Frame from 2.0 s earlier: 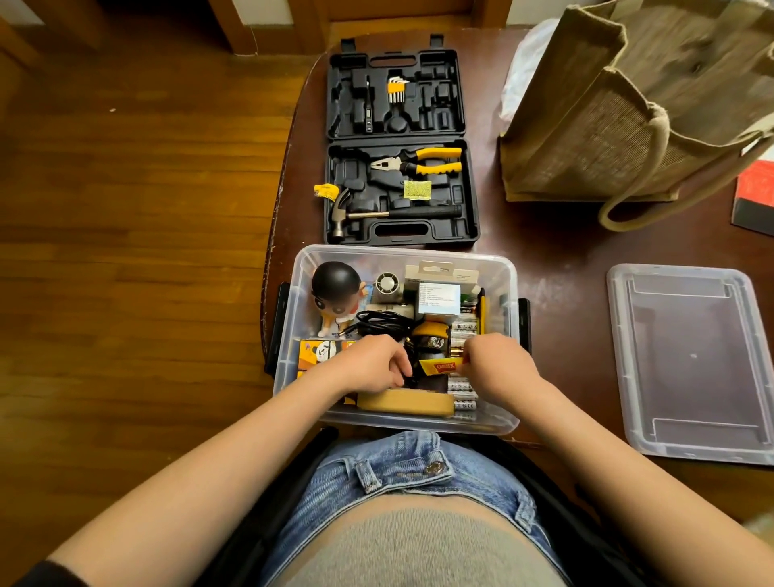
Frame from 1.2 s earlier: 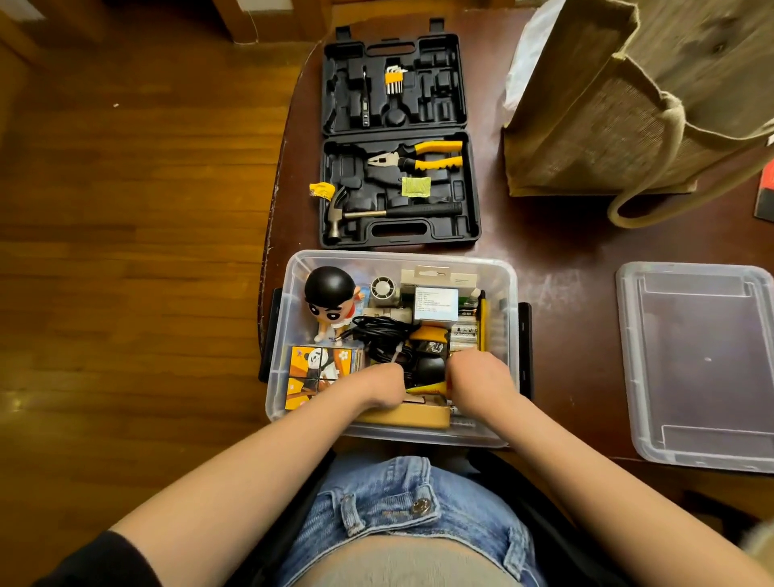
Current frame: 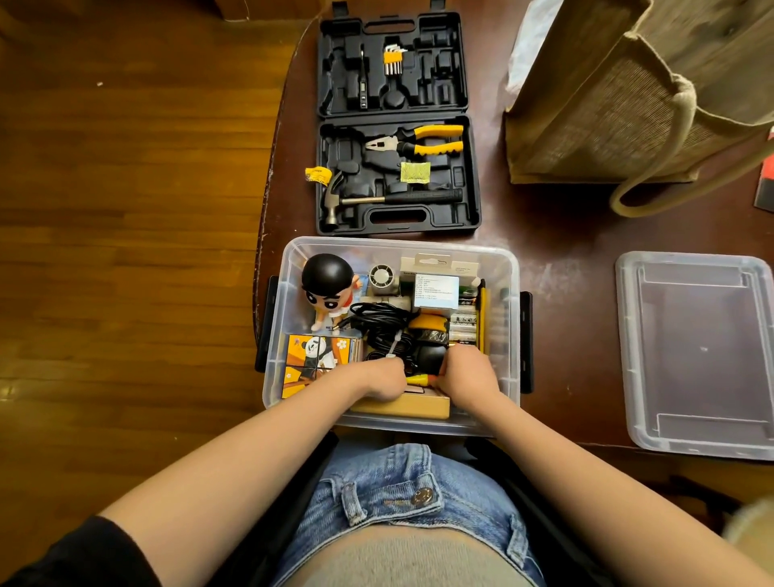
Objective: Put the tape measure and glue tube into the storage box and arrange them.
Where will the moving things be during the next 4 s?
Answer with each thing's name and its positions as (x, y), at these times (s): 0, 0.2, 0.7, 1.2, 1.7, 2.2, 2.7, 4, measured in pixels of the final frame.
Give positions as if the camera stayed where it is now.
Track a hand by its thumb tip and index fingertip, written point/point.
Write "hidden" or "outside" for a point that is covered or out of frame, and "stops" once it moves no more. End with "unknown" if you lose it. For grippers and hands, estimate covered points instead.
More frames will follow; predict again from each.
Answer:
yellow utility knife: (483, 317) (483, 317) (483, 317) (483, 317) (483, 317) (483, 317) (469, 311) (461, 323)
left hand: (397, 375)/(395, 371) (395, 375)/(397, 377) (412, 379)/(396, 394) (411, 376)/(399, 390) (413, 371)/(397, 385) (424, 349)/(422, 349) (423, 305)/(441, 293) (421, 312)/(438, 299)
right hand: (436, 375)/(441, 375) (432, 376)/(439, 368) (446, 380)/(424, 383) (444, 381)/(437, 390) (460, 374)/(455, 383) (466, 338)/(463, 336) (463, 350)/(463, 351) (460, 363)/(471, 311)

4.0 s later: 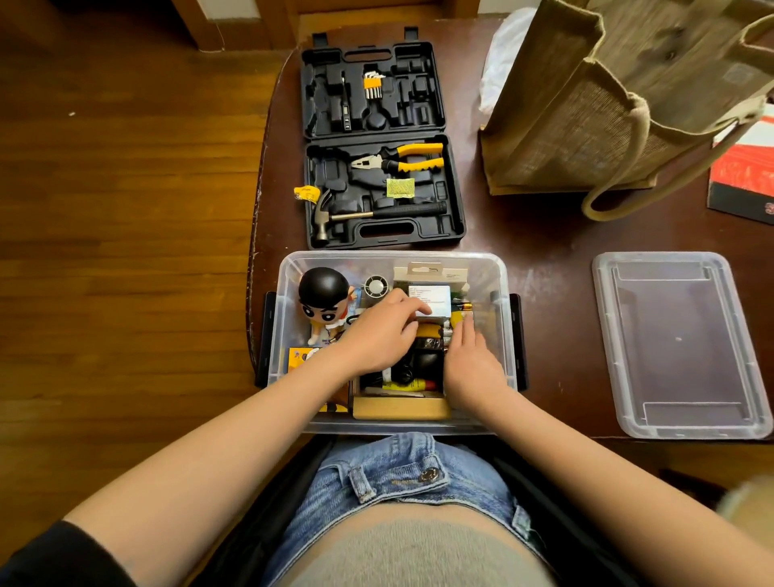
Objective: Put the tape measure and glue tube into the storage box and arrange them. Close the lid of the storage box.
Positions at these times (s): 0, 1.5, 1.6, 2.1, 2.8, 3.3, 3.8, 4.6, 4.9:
yellow utility knife: (458, 324) (470, 359) stops
clear plastic lid: (678, 343) (678, 343) (678, 343) (678, 343) (678, 343) (678, 343) (657, 346) (624, 357) (636, 330)
left hand: (418, 318)/(432, 305) (410, 306)/(412, 298) (413, 308)/(420, 295) (411, 311)/(413, 299) (466, 301)/(492, 302) (619, 376)/(613, 372) (617, 393)/(597, 388) (584, 388)/(542, 374) (617, 332)/(613, 318)
right hand: (457, 366)/(463, 315) (432, 301)/(433, 316) (435, 299)/(434, 313) (430, 305)/(437, 312) (555, 323)/(538, 319) (737, 388)/(731, 369) (734, 393)/(739, 390) (718, 375)/(701, 394) (745, 339)/(722, 364)

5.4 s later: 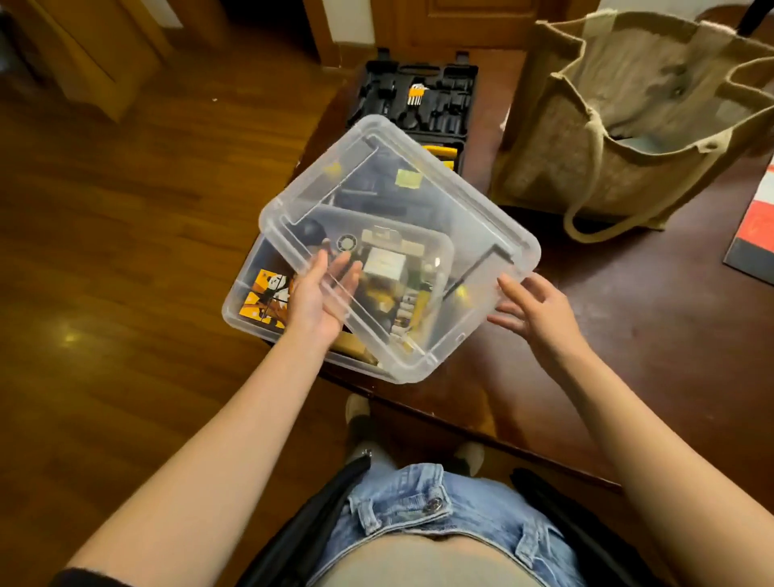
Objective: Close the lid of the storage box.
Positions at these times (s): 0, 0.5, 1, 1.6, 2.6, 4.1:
clear plastic lid: (399, 247) (360, 252) (352, 289) (351, 294) (353, 293) (361, 293)
left hand: (328, 253)/(338, 248) (237, 218)/(256, 222) (265, 229)/(261, 226) (285, 220)/(289, 189) (268, 238)/(255, 229) (256, 208)/(287, 233)
right hand: (500, 276)/(495, 272) (455, 245)/(450, 236) (430, 273)/(451, 252) (417, 249)/(443, 220) (446, 272)/(473, 271) (456, 263)/(444, 281)

